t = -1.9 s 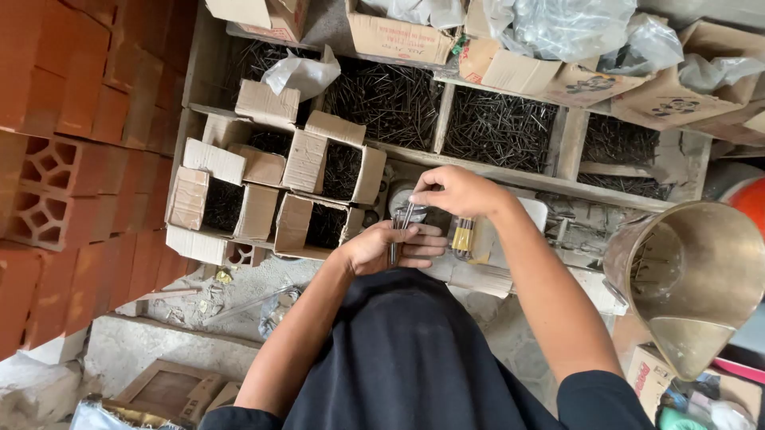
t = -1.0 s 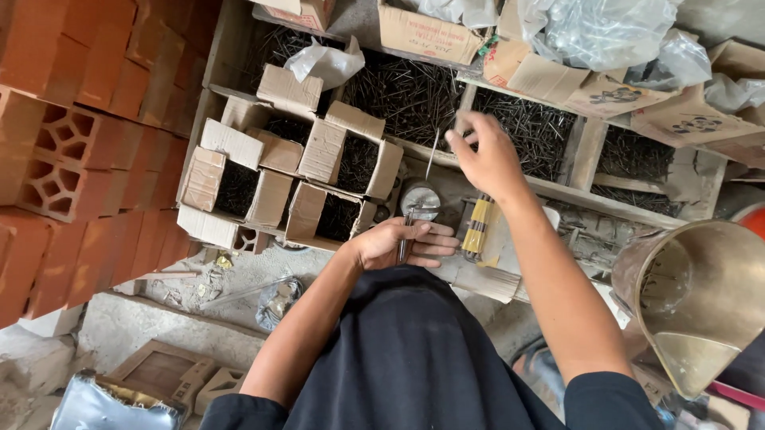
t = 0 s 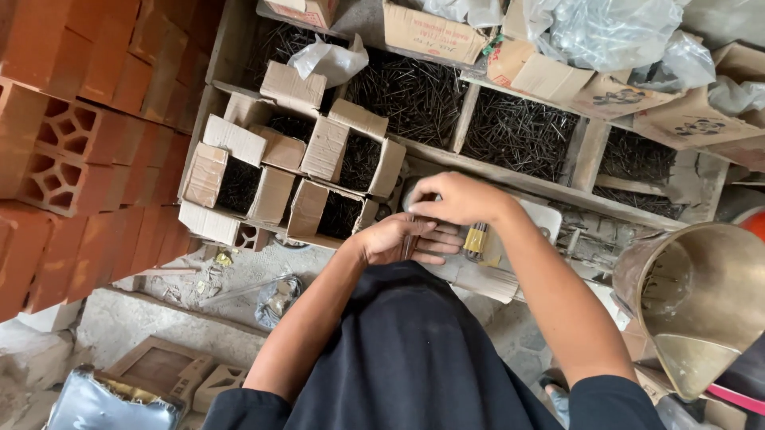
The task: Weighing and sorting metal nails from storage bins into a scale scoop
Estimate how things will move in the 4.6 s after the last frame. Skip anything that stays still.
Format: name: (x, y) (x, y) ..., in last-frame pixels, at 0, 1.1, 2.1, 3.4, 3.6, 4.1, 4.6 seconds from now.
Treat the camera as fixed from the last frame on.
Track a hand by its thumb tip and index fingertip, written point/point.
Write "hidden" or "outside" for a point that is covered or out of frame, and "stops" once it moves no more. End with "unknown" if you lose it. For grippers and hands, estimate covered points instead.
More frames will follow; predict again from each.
handful of long nails: (651, 290) (651, 290) (625, 263) (756, 306) (684, 287) (522, 250) (449, 219)
left hand: (438, 226)/(458, 229) (507, 230)/(534, 255) (590, 260)/(602, 270) (606, 278)/(614, 285) (597, 265)/(607, 279) (496, 235)/(505, 220) (428, 194)/(445, 183)
right hand: (409, 209)/(406, 207) (540, 271)/(556, 248) (622, 266)/(647, 252) outside (693, 279)/(708, 256) (551, 244)/(554, 221) (464, 199)/(460, 184)

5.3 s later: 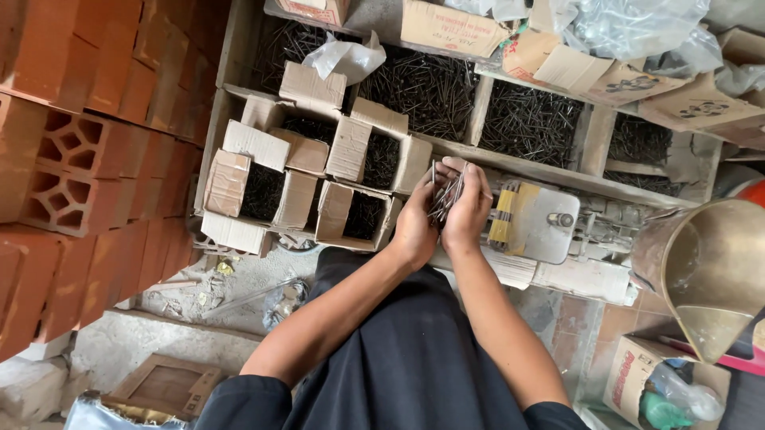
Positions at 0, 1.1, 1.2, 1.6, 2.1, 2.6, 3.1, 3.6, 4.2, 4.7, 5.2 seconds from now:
handful of long nails: (446, 197) (478, 239) (475, 241) (465, 272) (469, 269) (464, 265) (445, 240) (431, 239) (436, 238) (441, 224) (426, 214)
left hand: (434, 187)/(441, 168) (494, 235)/(473, 231) (490, 238)/(471, 234) (485, 250)/(468, 255) (498, 255)/(483, 256) (469, 257)/(466, 257) (458, 225)/(459, 225) (440, 224)/(443, 219) (442, 228)/(447, 222) (449, 214)/(451, 199) (434, 207)/(433, 194)
right hand: (472, 167)/(453, 163) (482, 224)/(468, 215) (480, 228)/(465, 219) (479, 245)/(461, 238) (480, 237)/(461, 230) (507, 248)/(474, 224) (480, 225)/(471, 231) (440, 254)/(441, 256) (439, 246)/(435, 252) (501, 256)/(498, 260) (445, 244)/(443, 243)

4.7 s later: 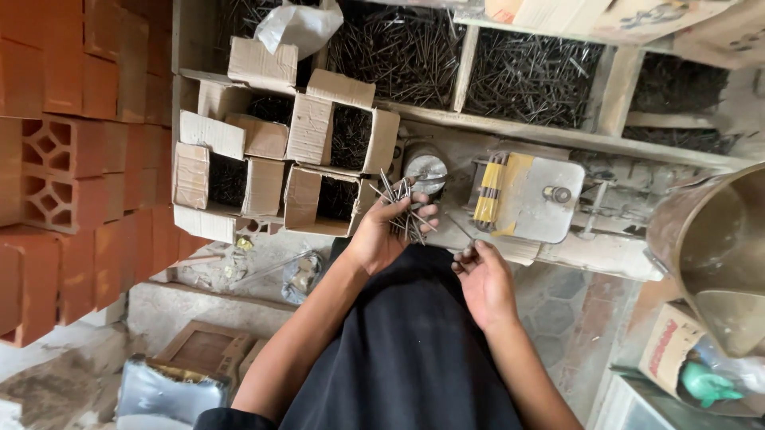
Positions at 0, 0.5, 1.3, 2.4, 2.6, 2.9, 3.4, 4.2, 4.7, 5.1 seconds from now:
handful of long nails: (402, 210) (385, 200) (352, 207) (366, 212) (365, 219) (385, 230) (374, 233) (428, 225) (432, 235) (391, 231)
left hand: (408, 200)/(415, 181) (391, 193)/(393, 178) (323, 187)/(361, 178) (341, 189)/(378, 184) (348, 201)/(375, 192) (396, 221)/(404, 218) (380, 224)/(387, 223) (426, 210)/(435, 202) (444, 234)/(438, 222) (403, 230)/(399, 217)
right hand: (477, 241)/(473, 246) (410, 231)/(409, 229) (417, 147)/(423, 146) (415, 144)/(419, 149) (413, 134)/(419, 139) (418, 134)/(422, 144) (410, 143)/(416, 144) (468, 209)/(464, 204) (467, 202)/(462, 203) (399, 144)/(403, 146)

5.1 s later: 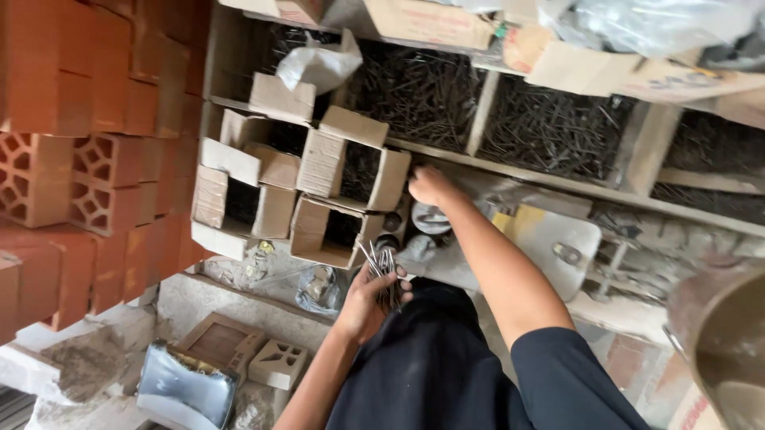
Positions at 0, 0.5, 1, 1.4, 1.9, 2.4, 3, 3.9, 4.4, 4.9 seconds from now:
handful of long nails: (384, 275) (357, 262) (375, 270) (377, 266) (382, 267) (373, 267) (376, 263) (403, 256) (372, 242) (373, 238)
left hand: (395, 276)/(395, 260) (368, 262)/(368, 249) (384, 270)/(384, 254) (388, 270)/(388, 255) (392, 267)/(393, 249) (383, 267)/(385, 245) (387, 261)/(390, 242) (416, 262)/(423, 244) (380, 245)/(392, 219) (381, 243)/(389, 212)
right hand: (410, 180)/(416, 180) (408, 181)/(414, 180) (403, 180)/(418, 185) (419, 192)/(431, 195) (417, 228)/(429, 222) (430, 219)/(436, 215) (437, 213)/(448, 213) (410, 246)/(409, 237) (377, 234)/(382, 234) (373, 246)/(381, 241)

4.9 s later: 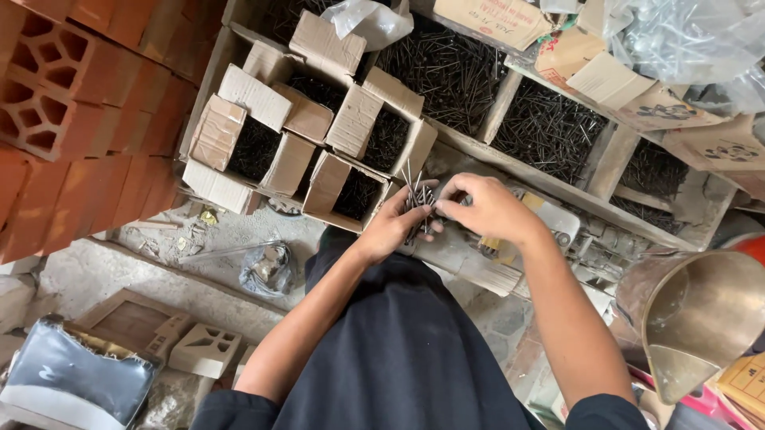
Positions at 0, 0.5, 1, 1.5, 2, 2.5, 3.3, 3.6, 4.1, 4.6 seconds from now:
handful of long nails: (418, 203) (418, 196) (427, 195) (427, 185) (422, 182) (424, 187) (428, 184) (428, 189) (424, 181) (425, 188)
left hand: (429, 208)/(435, 181) (432, 202)/(437, 174) (438, 199)/(446, 171) (438, 189)/(442, 158) (434, 186)/(437, 152) (433, 192)/(436, 153) (435, 200)/(435, 150) (433, 203)/(435, 153) (433, 199)/(433, 154) (431, 204)/(442, 158)
right hand: (438, 206)/(440, 204) (432, 193)/(432, 194) (480, 128)/(480, 128) (446, 180)/(446, 182) (429, 172)/(432, 177) (505, 95)/(510, 81) (438, 167)/(434, 164) (477, 115)/(472, 112) (431, 190)/(431, 193) (489, 112)/(493, 102)

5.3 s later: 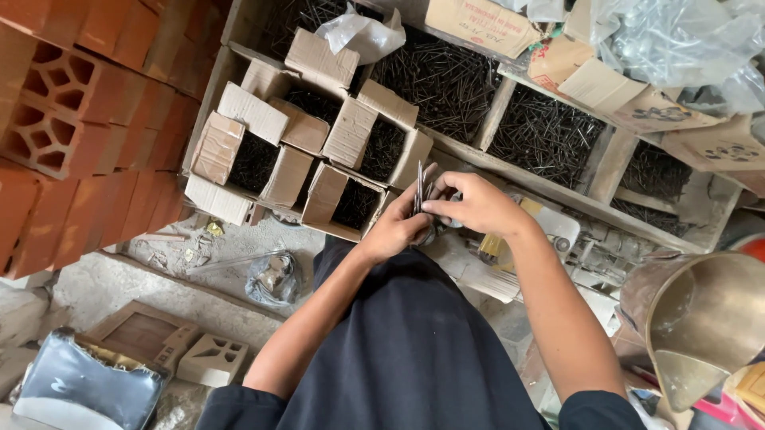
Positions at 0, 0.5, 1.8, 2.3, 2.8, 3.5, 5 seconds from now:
handful of long nails: (421, 197) (421, 195) (417, 223) (405, 196) (403, 187) (415, 187) (424, 245)
left hand: (433, 215)/(442, 156) (431, 211)/(438, 162) (426, 210)/(433, 205) (420, 183)/(412, 182) (422, 183)/(414, 179) (433, 194)/(437, 162) (441, 213)/(444, 234)
right hand: (425, 210)/(431, 209) (438, 194)/(442, 191) (439, 244)/(407, 206) (409, 240)/(418, 211) (423, 220)/(421, 213) (439, 197)/(439, 189) (439, 237)/(444, 236)

